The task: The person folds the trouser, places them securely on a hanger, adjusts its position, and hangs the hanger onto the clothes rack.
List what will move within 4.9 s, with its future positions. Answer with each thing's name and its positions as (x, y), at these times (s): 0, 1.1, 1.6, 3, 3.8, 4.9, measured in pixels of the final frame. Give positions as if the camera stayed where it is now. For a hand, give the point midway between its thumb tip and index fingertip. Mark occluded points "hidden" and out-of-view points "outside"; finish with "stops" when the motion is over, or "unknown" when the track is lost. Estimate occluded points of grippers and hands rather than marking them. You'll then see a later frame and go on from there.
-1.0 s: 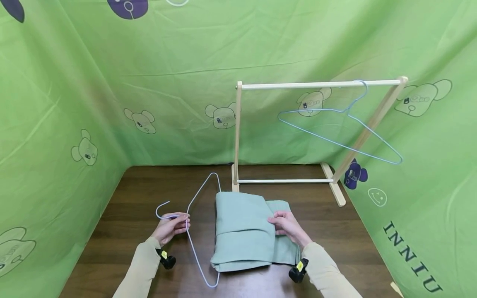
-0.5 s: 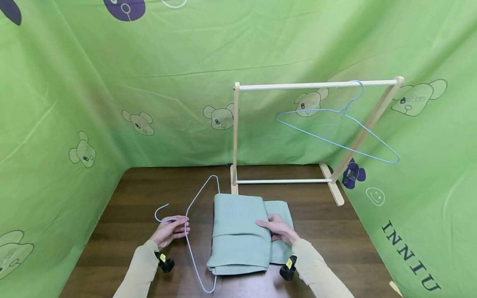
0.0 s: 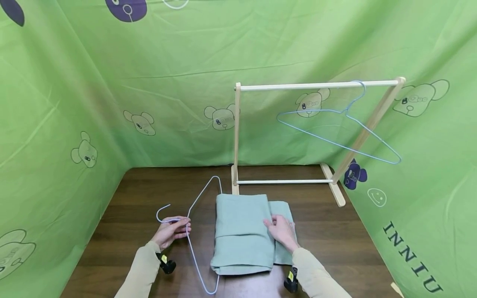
folded pale green trousers: (247, 234) (262, 234) (263, 236) (264, 235) (265, 232) (268, 226)
light blue wire hanger: (194, 229) (204, 228) (205, 228) (208, 224) (218, 217) (242, 204)
left hand: (201, 221) (211, 220) (212, 219) (216, 212) (231, 202) (258, 183)
right hand: (279, 223) (303, 221) (306, 229) stops

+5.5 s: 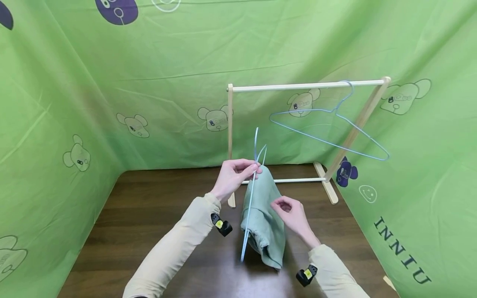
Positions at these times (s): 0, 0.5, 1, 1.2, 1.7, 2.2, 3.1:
folded pale green trousers: (265, 215) (256, 206) (248, 200) (250, 204) (245, 193) (248, 191) hidden
light blue wire hanger: (253, 186) (259, 175) (252, 165) (248, 158) (249, 157) (254, 154) hidden
left hand: (271, 166) (274, 149) (264, 136) (259, 131) (260, 130) (264, 128) unknown
right hand: (285, 205) (274, 207) (274, 208) (276, 207) (273, 204) (274, 195) unknown

